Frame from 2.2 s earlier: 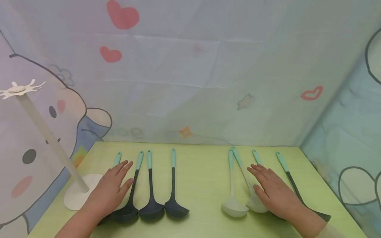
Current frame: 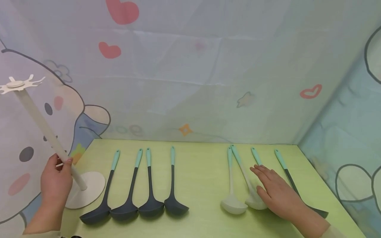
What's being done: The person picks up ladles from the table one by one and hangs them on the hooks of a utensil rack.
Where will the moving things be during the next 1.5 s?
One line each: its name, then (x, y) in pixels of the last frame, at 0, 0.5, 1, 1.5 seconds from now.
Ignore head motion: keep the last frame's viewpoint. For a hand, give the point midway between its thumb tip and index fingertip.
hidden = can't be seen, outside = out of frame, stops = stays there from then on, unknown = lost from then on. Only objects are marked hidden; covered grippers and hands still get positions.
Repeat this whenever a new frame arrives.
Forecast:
white utensil rack: (52, 139) (42, 130) (70, 113) (124, 114)
left hand: (82, 153) (78, 144) (106, 133) (147, 131)

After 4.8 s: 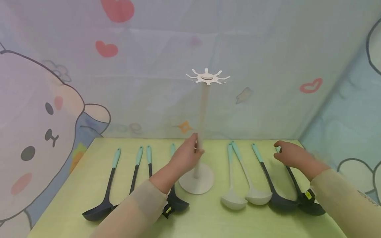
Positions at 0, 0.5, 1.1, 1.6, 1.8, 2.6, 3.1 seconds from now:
black ladle with mint handle: (293, 177) (293, 177) (292, 171) (293, 170) (295, 168) (285, 144) hidden
right hand: (274, 149) (285, 153) (283, 159) (285, 156) (285, 152) (274, 127) unknown

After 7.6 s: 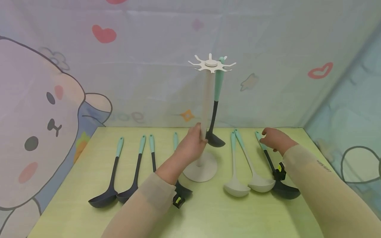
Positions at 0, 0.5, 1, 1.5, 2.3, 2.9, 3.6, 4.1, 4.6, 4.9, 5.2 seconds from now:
black ladle with mint handle: (271, 163) (271, 163) (272, 164) (272, 164) (276, 142) (269, 118) (245, 113) (239, 115) (236, 118) (231, 118) (226, 118)
right hand: (261, 136) (262, 143) (263, 147) (264, 146) (272, 124) (270, 101) (247, 99) (241, 103) (237, 105) (232, 106) (229, 107)

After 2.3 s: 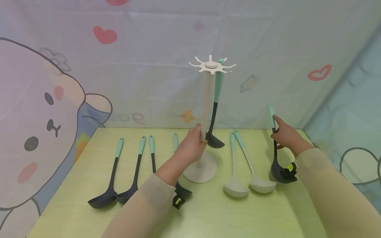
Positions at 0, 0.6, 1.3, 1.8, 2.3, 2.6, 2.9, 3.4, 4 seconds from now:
black ladle with mint handle: (275, 143) (268, 119) (244, 114) (239, 116) (236, 119) (231, 119) (226, 119) (220, 117) (219, 116)
right hand: (271, 125) (270, 102) (246, 100) (241, 104) (237, 107) (232, 107) (229, 108) (225, 108) (226, 112)

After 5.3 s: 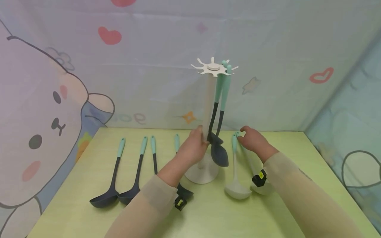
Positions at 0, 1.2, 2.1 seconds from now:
right hand: (241, 133) (245, 147) unknown

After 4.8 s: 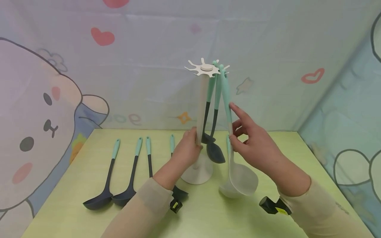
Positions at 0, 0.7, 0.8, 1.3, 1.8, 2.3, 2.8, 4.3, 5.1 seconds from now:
white ladle with mint handle: (231, 132) (216, 128) (216, 127) stops
white ladle with mint handle: (229, 165) (229, 165) (229, 165) (229, 165) (229, 165) (229, 165) (229, 165) (233, 166) (241, 154)
right hand: (232, 119) (222, 117) (221, 117) (223, 120) (229, 121) (232, 125) (232, 134) (234, 146) (243, 131)

